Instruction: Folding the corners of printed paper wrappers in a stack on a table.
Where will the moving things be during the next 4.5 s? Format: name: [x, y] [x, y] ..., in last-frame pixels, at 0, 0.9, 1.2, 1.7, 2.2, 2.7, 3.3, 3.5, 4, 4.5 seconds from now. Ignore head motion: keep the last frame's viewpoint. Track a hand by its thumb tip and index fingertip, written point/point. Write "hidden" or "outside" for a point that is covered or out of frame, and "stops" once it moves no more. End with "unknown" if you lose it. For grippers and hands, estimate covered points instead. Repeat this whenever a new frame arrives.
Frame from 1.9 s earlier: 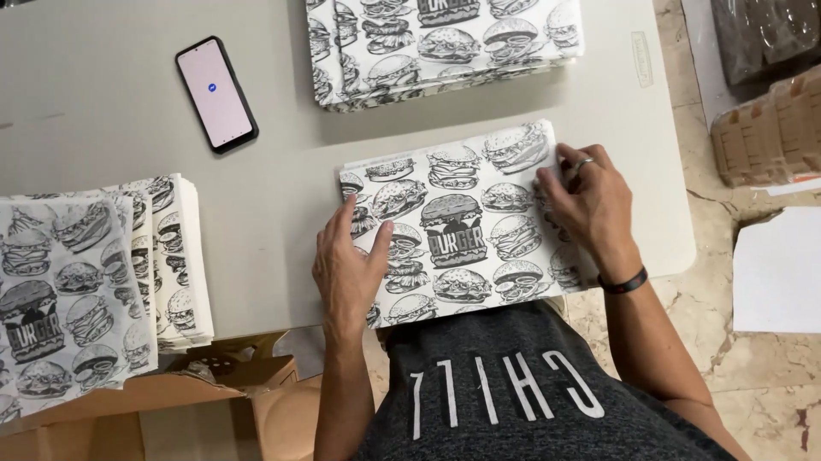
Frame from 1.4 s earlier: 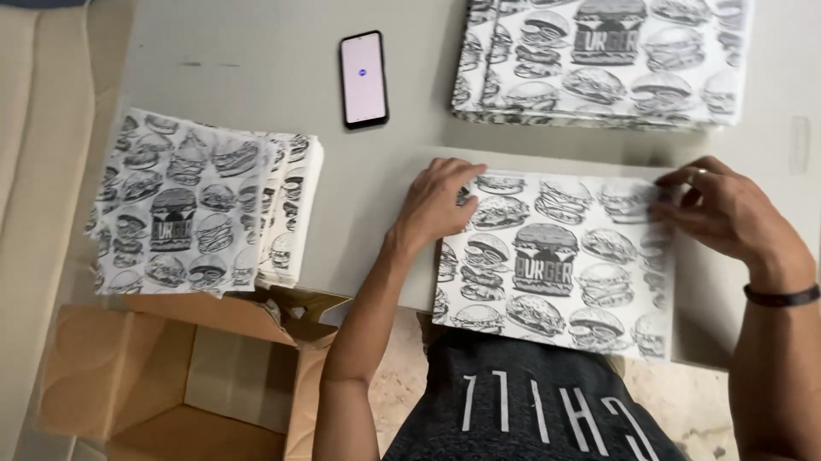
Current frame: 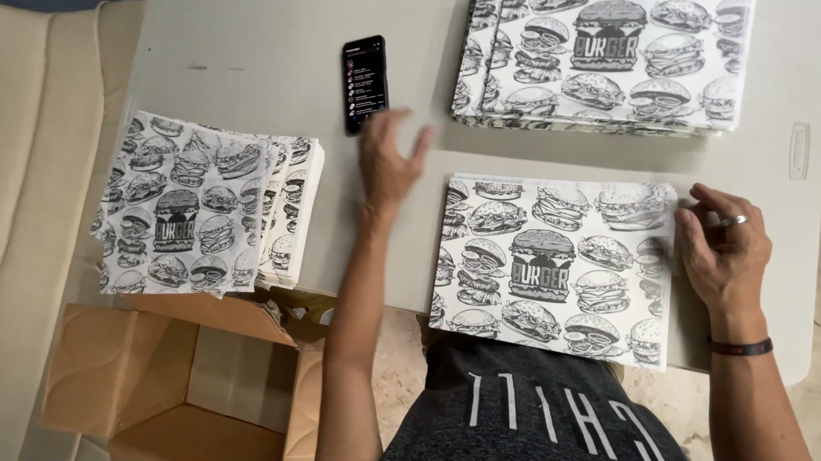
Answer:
left hand: [427, 127]/[410, 112] [387, 83]/[348, 70] [393, 84]/[357, 69] [394, 83]/[357, 68] [439, 95]/[426, 72] [612, 203]/[601, 172] [614, 205]/[597, 177] [617, 205]/[604, 173] [592, 198]/[586, 177] [403, 141]/[373, 119]
right hand: [684, 211]/[700, 190] [693, 210]/[702, 190] [695, 209]/[703, 189] [695, 207]/[703, 187] [703, 202]/[708, 184] [656, 228]/[683, 191] [654, 232]/[667, 195] [655, 234]/[670, 197] [649, 234]/[664, 200] [649, 234]/[663, 200]

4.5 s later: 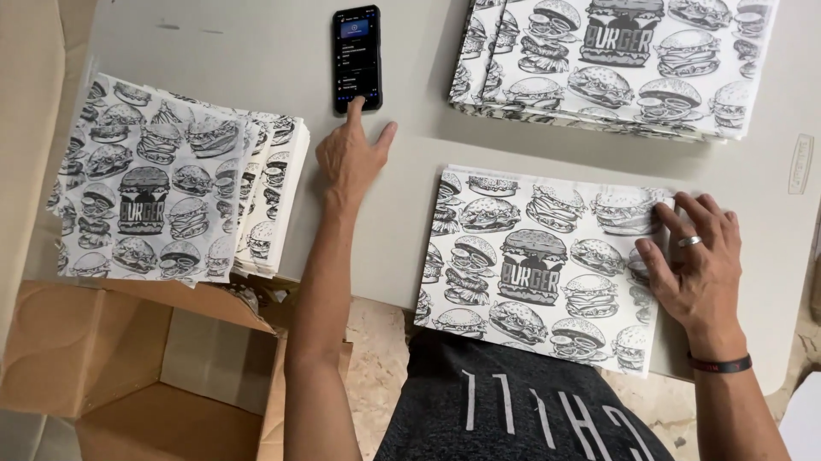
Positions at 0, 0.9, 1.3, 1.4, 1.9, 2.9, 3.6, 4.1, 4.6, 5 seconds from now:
left hand: [392, 126]/[361, 99] [391, 126]/[349, 99] [391, 126]/[356, 103] [391, 125]/[351, 96] [392, 126]/[351, 96] [392, 124]/[351, 97] [571, 189]/[626, 128] [621, 204]/[605, 184] [624, 207]/[613, 183] [625, 202]/[612, 195]
right hand: [643, 244]/[661, 210] [645, 244]/[661, 210] [645, 244]/[662, 210] [645, 244]/[662, 210] [648, 242]/[664, 209] [650, 243]/[663, 207] [645, 239]/[667, 204] [642, 236]/[669, 201] [656, 238]/[664, 205] [649, 247]/[645, 202]

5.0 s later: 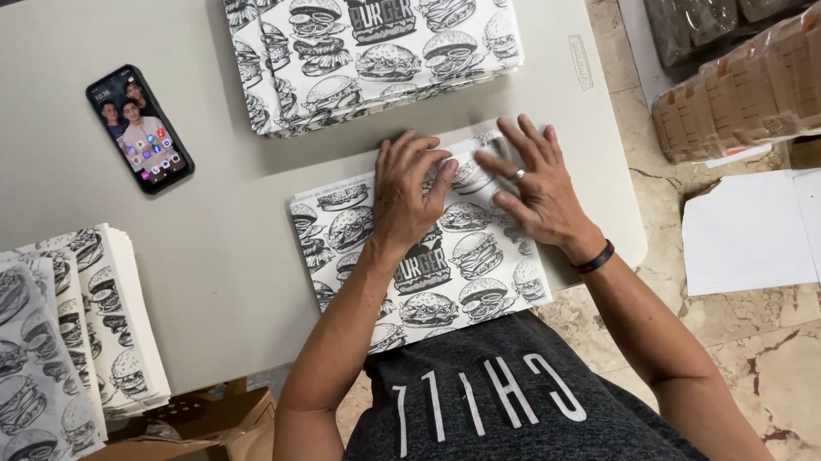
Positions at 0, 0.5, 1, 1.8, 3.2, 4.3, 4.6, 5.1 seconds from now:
left hand: [454, 165]/[447, 158] [459, 174]/[440, 188] [446, 163]/[434, 198] [452, 185]/[450, 175] [438, 167]/[440, 178] [445, 177]/[448, 158] [450, 185]/[457, 178] [439, 203]/[439, 208]
right hand: [491, 196]/[472, 154] [499, 173]/[487, 151] [522, 163]/[492, 149] [534, 166]/[504, 140] [513, 173]/[493, 151] [499, 181]/[502, 182] [492, 177]/[501, 184] [495, 176]/[495, 173]

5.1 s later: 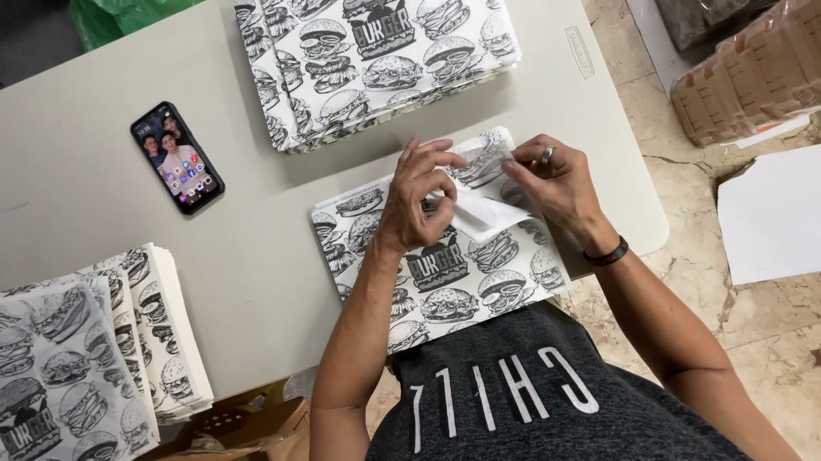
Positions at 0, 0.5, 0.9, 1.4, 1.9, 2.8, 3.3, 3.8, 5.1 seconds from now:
left hand: [451, 198]/[451, 204] [443, 165]/[457, 161] [461, 178]/[446, 205] [462, 181]/[459, 176] [457, 181]/[457, 148] [461, 178]/[452, 179] [457, 170]/[446, 200] [458, 174]/[446, 165] [460, 172]/[445, 196]
right hand: [504, 168]/[503, 165] [507, 193]/[499, 202] [507, 178]/[498, 148] [516, 175]/[518, 129] [503, 179]/[512, 186] [516, 173]/[488, 147] [510, 171]/[493, 147] [534, 159]/[510, 132] [512, 172]/[490, 149]

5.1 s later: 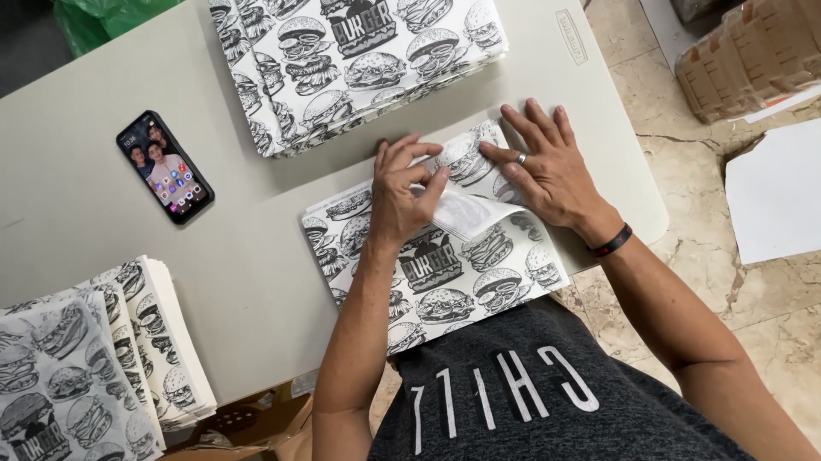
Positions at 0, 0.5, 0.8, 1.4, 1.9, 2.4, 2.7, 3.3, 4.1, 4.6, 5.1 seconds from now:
left hand: [449, 171]/[435, 196] [440, 168]/[434, 198] [445, 167]/[431, 196] [445, 170]/[430, 195] [443, 169]/[424, 196] [427, 159]/[434, 152] [435, 163]/[436, 190] [444, 171]/[431, 191] [431, 158]/[433, 198] [448, 170]/[431, 190] [443, 164]/[433, 197]
right hand: [503, 168]/[480, 145] [509, 161]/[488, 138] [510, 164]/[479, 142] [504, 165]/[482, 142] [505, 178]/[505, 146] [498, 186]/[503, 191] [500, 166]/[488, 138] [515, 157]/[508, 118] [501, 163]/[489, 137] [500, 169]/[474, 143] [500, 165]/[483, 141]

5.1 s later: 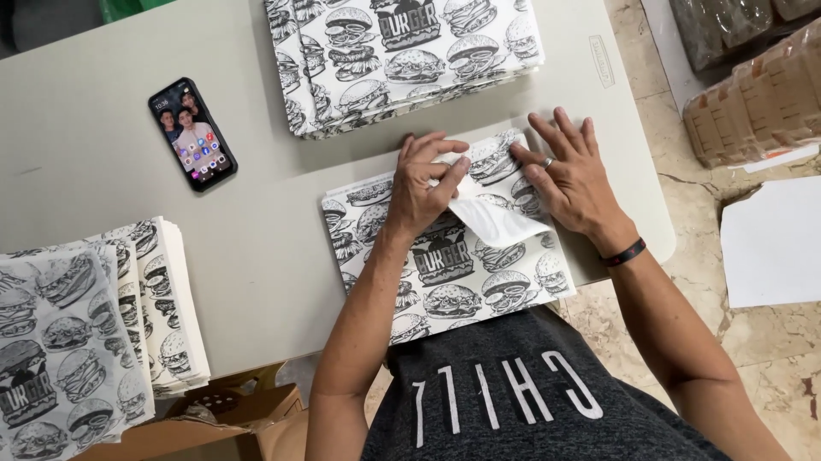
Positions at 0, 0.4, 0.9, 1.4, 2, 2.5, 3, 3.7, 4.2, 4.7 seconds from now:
left hand: [471, 162]/[456, 194] [473, 172]/[459, 179] [469, 171]/[467, 151] [478, 180]/[476, 170] [478, 173]/[482, 170] [476, 182]/[480, 181] [479, 184]/[493, 153] [479, 182]/[480, 174] [452, 160]/[450, 181] [471, 185]/[451, 199]
right hand: [526, 169]/[510, 146] [536, 166]/[515, 136] [520, 169]/[520, 171] [514, 169]/[523, 175] [519, 157]/[520, 163] [526, 157]/[524, 162] [511, 176]/[517, 169] [511, 174]/[521, 180] [519, 185]/[523, 205] [520, 172]/[509, 147]

